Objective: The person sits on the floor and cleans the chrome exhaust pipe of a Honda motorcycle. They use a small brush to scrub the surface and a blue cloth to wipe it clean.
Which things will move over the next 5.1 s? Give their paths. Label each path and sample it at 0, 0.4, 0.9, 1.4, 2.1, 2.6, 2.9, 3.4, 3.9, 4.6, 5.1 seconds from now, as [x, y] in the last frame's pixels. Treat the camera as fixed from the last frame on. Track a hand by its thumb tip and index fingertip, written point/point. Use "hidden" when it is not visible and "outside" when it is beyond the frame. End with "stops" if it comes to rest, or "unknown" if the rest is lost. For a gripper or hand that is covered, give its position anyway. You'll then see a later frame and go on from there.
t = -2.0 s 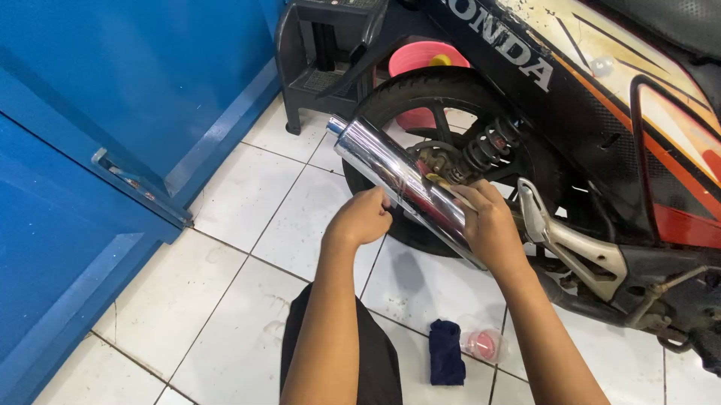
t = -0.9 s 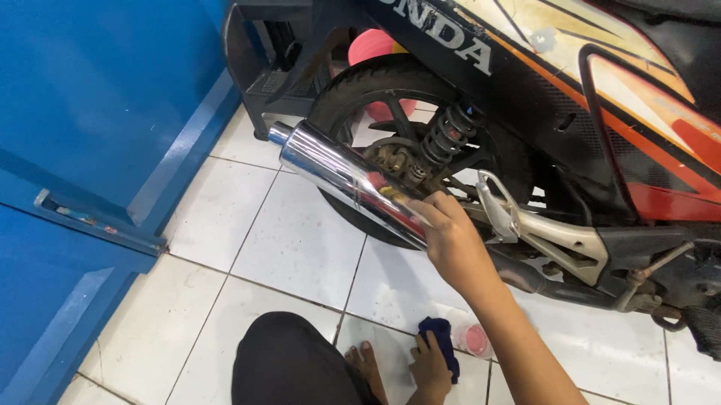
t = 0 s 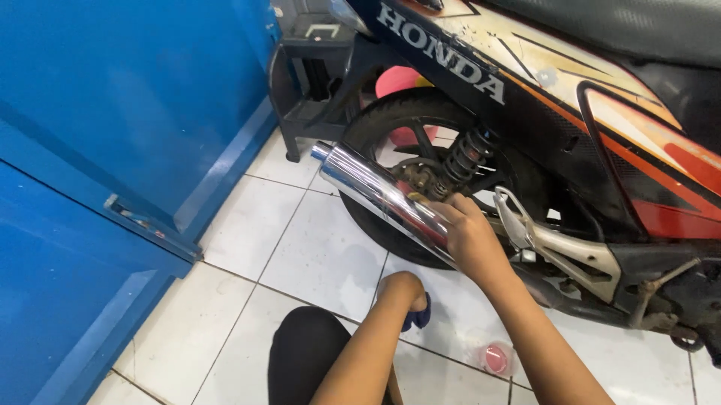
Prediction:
dark blue cloth: [418, 314] [364, 251] [327, 231] [327, 235] [327, 241] [326, 240] [325, 240] [325, 240] [322, 238] [323, 241] [331, 229]
small wooden-handled brush: [426, 204] [429, 205] [408, 193] [418, 204] [397, 208] [406, 189] [408, 205] [423, 193] [418, 214] [422, 206] [426, 197]
left hand: [411, 324]/[413, 318] [375, 242]/[370, 258] [326, 219]/[316, 220] [331, 222]/[323, 221] [331, 227]/[319, 225] [329, 227]/[319, 224] [329, 226]/[320, 225] [330, 230]/[318, 228] [329, 229]/[317, 227] [329, 237]/[319, 231] [334, 230]/[333, 223]
right hand: [440, 218]/[428, 210] [442, 218]/[430, 210] [421, 211]/[411, 199] [440, 223]/[424, 210] [419, 226]/[410, 218] [420, 205]/[410, 195] [426, 222]/[415, 214] [440, 210]/[431, 200] [434, 233]/[423, 223] [432, 223]/[428, 215] [435, 210]/[430, 201]

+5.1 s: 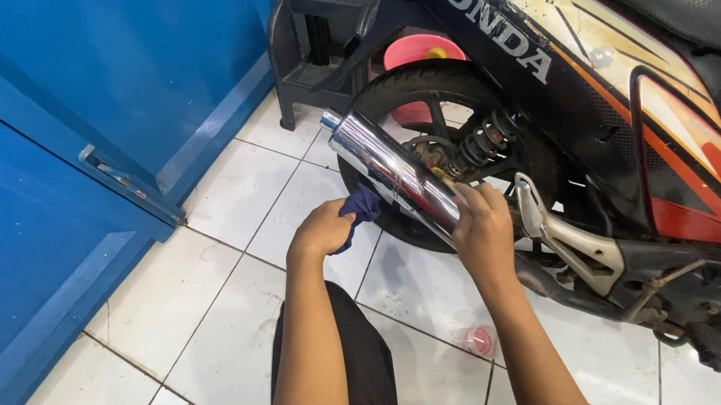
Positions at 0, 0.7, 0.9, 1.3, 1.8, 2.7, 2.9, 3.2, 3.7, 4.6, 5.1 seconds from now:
dark blue cloth: [356, 214] [303, 115] [346, 80] [354, 107] [335, 128] [318, 137] [317, 140] [310, 144] [378, 107] [356, 139] [359, 166]
small wooden-handled brush: [451, 186] [437, 204] [437, 202] [435, 203] [435, 202] [436, 201] [436, 203] [436, 204] [436, 204] [438, 208] [447, 208]
left hand: [350, 214]/[347, 207] [299, 135]/[288, 108] [333, 97]/[333, 66] [346, 114]/[347, 106] [330, 139]/[338, 124] [310, 122]/[318, 125] [308, 127]/[313, 131] [302, 128]/[299, 136] [361, 125]/[379, 89] [376, 163]/[376, 138] [367, 186]/[363, 166]
right hand: [460, 199]/[455, 190] [446, 223]/[443, 213] [447, 224]/[442, 211] [443, 222]/[443, 214] [442, 223]/[442, 214] [444, 221]/[445, 213] [444, 221]/[444, 214] [444, 222]/[443, 214] [444, 225]/[444, 215] [449, 231]/[448, 220] [459, 228]/[454, 216]

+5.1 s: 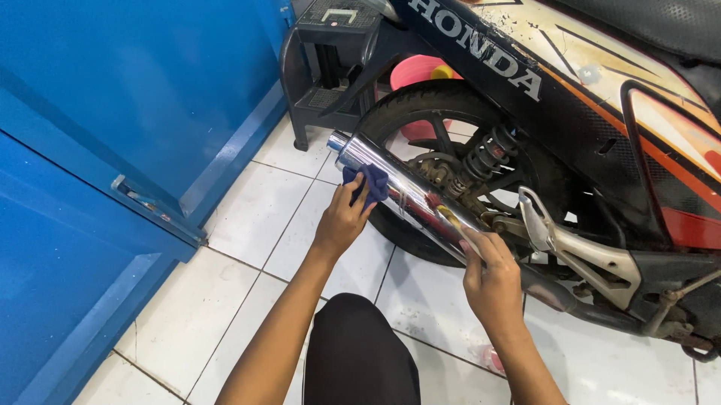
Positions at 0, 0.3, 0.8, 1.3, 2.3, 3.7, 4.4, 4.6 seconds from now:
dark blue cloth: [367, 183] [353, 191] [367, 141] [371, 164] [334, 227] [338, 162] [329, 168] [328, 168]
small wooden-handled brush: [453, 222] [460, 211] [443, 201] [449, 225] [463, 210] [431, 221] [428, 213] [428, 228]
left hand: [376, 203]/[371, 184] [354, 183]/[354, 180] [397, 153]/[389, 141] [390, 182]/[389, 165] [315, 218]/[326, 220] [311, 150]/[326, 150] [301, 160]/[314, 161] [300, 159]/[312, 162]
right hand: [466, 241]/[460, 229] [469, 229]/[463, 214] [459, 218]/[445, 205] [469, 246]/[453, 235] [480, 233]/[466, 220] [449, 240]/[434, 233] [442, 233]/[428, 226] [445, 248]/[429, 239]

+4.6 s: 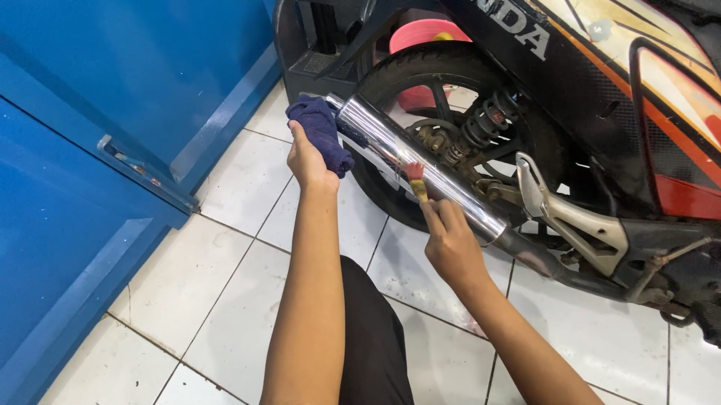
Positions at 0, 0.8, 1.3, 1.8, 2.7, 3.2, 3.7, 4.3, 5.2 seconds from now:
dark blue cloth: [321, 133] [358, 94] [356, 114] [373, 140] [390, 88] [372, 121] [383, 143] [354, 222] [377, 183]
small wooden-handled brush: [421, 195] [446, 190] [448, 192] [449, 194] [449, 194] [447, 196] [443, 209] [437, 191] [437, 176]
left hand: [291, 121]/[304, 126] [372, 84]/[367, 83] [419, 121]/[410, 117] [397, 161]/[394, 144] [399, 105]/[399, 95] [407, 135]/[414, 122] [393, 164]/[400, 155] [351, 218]/[355, 215] [365, 159]/[366, 154]
right hand: [437, 215]/[422, 206] [458, 216]/[448, 204] [460, 218]/[449, 205] [461, 221]/[452, 209] [460, 220]/[451, 209] [458, 226]/[447, 213] [457, 233]/[446, 223] [452, 216]/[437, 205] [446, 194]/[437, 186]

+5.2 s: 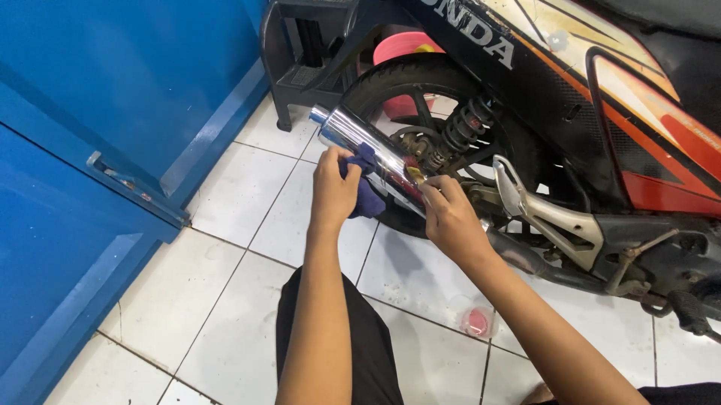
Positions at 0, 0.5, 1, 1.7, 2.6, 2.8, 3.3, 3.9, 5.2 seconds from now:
dark blue cloth: [363, 189] [349, 199] stops
small wooden-handled brush: [419, 180] [418, 211] [407, 203] [432, 203] [421, 228] [419, 233] [424, 216] [443, 197] [442, 224]
left hand: [350, 166]/[351, 161] [336, 179]/[337, 175] [338, 183]/[339, 178] stops
right hand: [429, 197]/[419, 189] [423, 230]/[417, 225] [415, 219]/[409, 220] [435, 210]/[430, 210] [421, 241]/[420, 239] [418, 243]/[418, 241] [422, 218]/[420, 216] [442, 197]/[441, 192] [442, 224]/[439, 225]

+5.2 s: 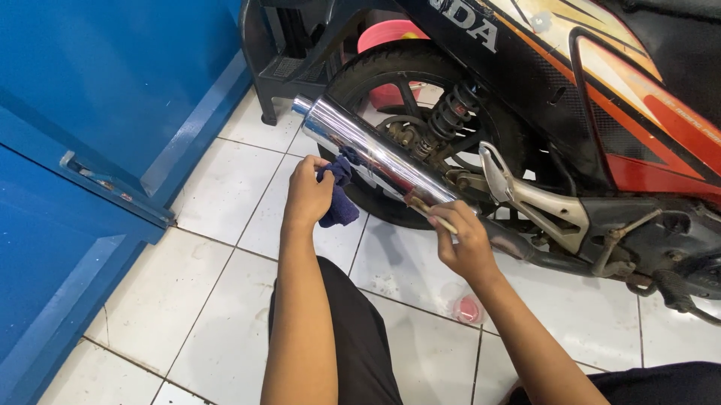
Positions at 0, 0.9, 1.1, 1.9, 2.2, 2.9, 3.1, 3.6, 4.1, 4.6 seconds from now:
small wooden-handled brush: [430, 214] [439, 178] [434, 181] [426, 197] [429, 180] [448, 181] [435, 169] [417, 141] [438, 167] [459, 184]
right hand: [430, 214]/[427, 214] [434, 175]/[434, 172] [428, 177]/[427, 174] [420, 194]/[416, 193] [438, 178]/[433, 176] [448, 177]/[444, 178] [435, 167]/[431, 168] [422, 137]/[417, 140] [443, 163]/[440, 167] [462, 182]/[458, 183]

